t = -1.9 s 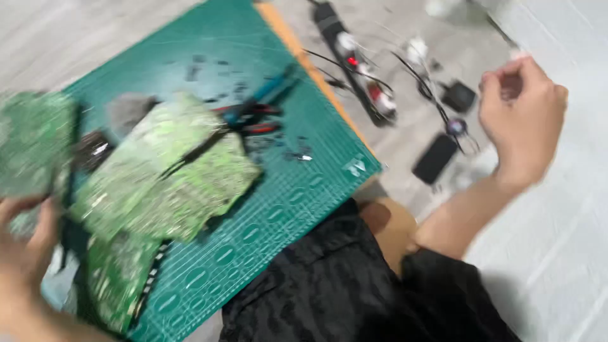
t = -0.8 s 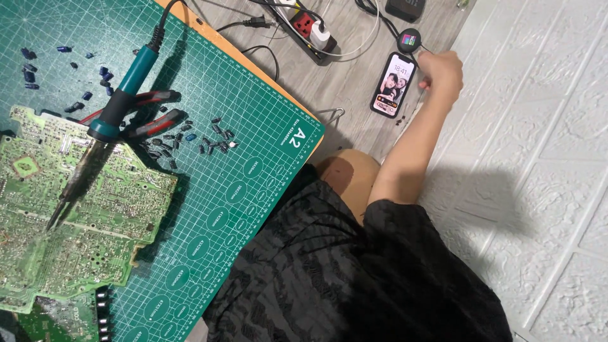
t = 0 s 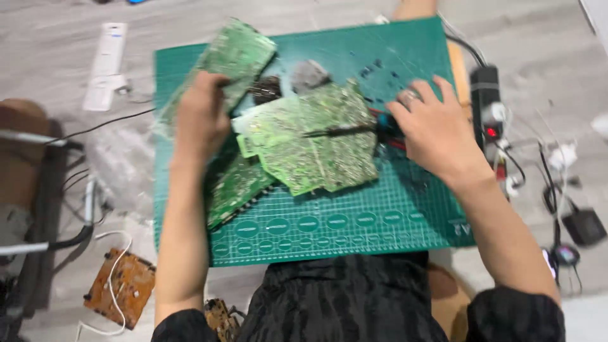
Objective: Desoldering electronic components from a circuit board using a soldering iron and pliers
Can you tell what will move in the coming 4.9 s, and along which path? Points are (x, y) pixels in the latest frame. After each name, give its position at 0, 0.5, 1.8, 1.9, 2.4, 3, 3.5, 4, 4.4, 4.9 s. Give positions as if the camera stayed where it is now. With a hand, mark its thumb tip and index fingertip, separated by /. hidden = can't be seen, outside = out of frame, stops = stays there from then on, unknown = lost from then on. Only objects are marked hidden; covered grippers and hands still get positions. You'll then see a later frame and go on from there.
teal-handled soldering iron: (380, 125) (418, 160) (415, 154) (415, 154) (416, 152) (414, 156) (422, 154) (436, 152) (445, 149) (446, 146)
metal tweezers: (240, 144) (319, 126) (318, 125) (319, 124) (320, 125) (321, 123) (321, 122) (328, 121) stops
left hand: (219, 98)/(225, 80) (312, 126)/(312, 122) (313, 124)/(308, 122) (313, 124)/(308, 123) (316, 122)/(311, 121) stops
right hand: (409, 126)/(396, 106) (429, 166)/(420, 152) (440, 153)/(423, 145) (440, 153)/(424, 144) (439, 154)/(426, 143) (437, 157)/(422, 147) (447, 156)/(430, 145) (456, 151)/(434, 138) (459, 152)/(442, 130) (462, 151)/(449, 128)

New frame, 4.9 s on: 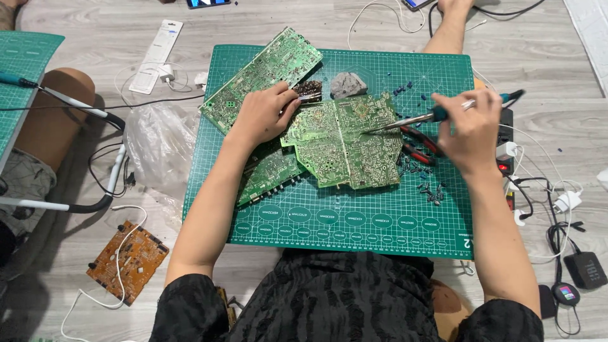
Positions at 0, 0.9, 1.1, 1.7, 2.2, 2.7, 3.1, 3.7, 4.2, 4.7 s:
teal-handled soldering iron: (433, 115) (423, 118) (396, 126) (378, 131) (400, 127) (412, 124) (411, 124) (393, 129) (382, 137) (419, 124)
right hand: (450, 118)/(434, 95) (442, 116)/(428, 99) (414, 121)/(402, 115) (394, 130)/(391, 126) (420, 121)/(409, 115) (432, 122)/(420, 112) (436, 116)/(425, 102) (414, 125)/(403, 119) (400, 127)/(393, 123) (433, 113)/(418, 110)

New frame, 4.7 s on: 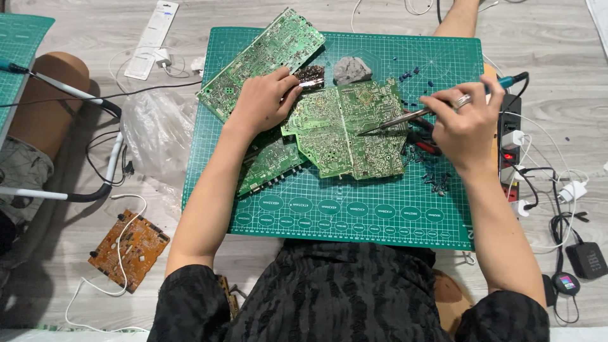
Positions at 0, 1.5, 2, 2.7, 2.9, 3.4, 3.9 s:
teal-handled soldering iron: (427, 110) (416, 113) (418, 111) (411, 111) (390, 117) (402, 112) (403, 111)
right hand: (444, 98)/(427, 95) (429, 103)/(423, 98) (438, 105)/(430, 98) (445, 106)/(435, 97) (429, 110)/(421, 103) (452, 105)/(442, 95) (452, 104)/(441, 96)

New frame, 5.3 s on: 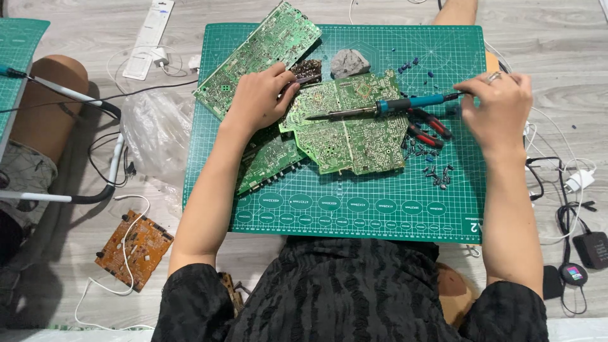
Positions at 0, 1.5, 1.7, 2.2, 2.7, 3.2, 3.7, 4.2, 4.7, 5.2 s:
teal-handled soldering iron: (384, 107) (392, 109) (395, 107) (422, 102) (430, 99) (432, 100) (438, 95) (427, 97) (411, 106) (418, 102)
right hand: (468, 92)/(455, 88) (430, 102)/(421, 93) (434, 104)/(425, 92) (442, 102)/(429, 89) (450, 102)/(437, 88) (455, 101)/(439, 87) (457, 96)/(443, 82) (445, 97)/(435, 87) (430, 101)/(426, 94) (434, 89)/(430, 91)

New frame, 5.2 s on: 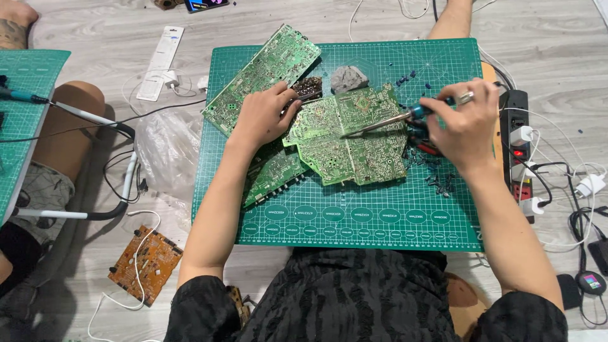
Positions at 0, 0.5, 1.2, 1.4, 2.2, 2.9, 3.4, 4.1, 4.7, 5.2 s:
teal-handled soldering iron: (413, 114) (399, 121) (398, 120) (411, 117) (415, 114) (420, 114) (424, 113) (426, 113) (401, 127) (425, 116)
right hand: (428, 101)/(424, 102) (420, 111)/(410, 113) (417, 115)/(409, 114) (433, 109)/(420, 105) (436, 101)/(420, 100) (440, 107)/(423, 104) (441, 112)/(424, 105) (438, 119)/(423, 107) (418, 121)/(401, 121) (443, 104)/(424, 108)

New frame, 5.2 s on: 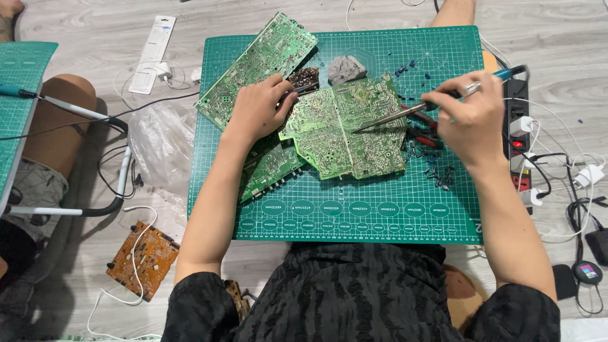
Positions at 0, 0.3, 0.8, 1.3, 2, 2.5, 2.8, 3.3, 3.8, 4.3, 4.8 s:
teal-handled soldering iron: (427, 105) (406, 114) (435, 101) (435, 101) (432, 106) (418, 110) (416, 110) (407, 115) (407, 114) (410, 111) (390, 122)
right hand: (446, 93)/(426, 97) (425, 109)/(403, 107) (455, 91)/(433, 91) (455, 102)/(434, 92) (452, 107)/(430, 95) (439, 105)/(418, 100) (433, 112)/(415, 101) (430, 111)/(409, 109) (426, 112)/(408, 109) (425, 112)/(406, 102) (411, 117)/(391, 118)

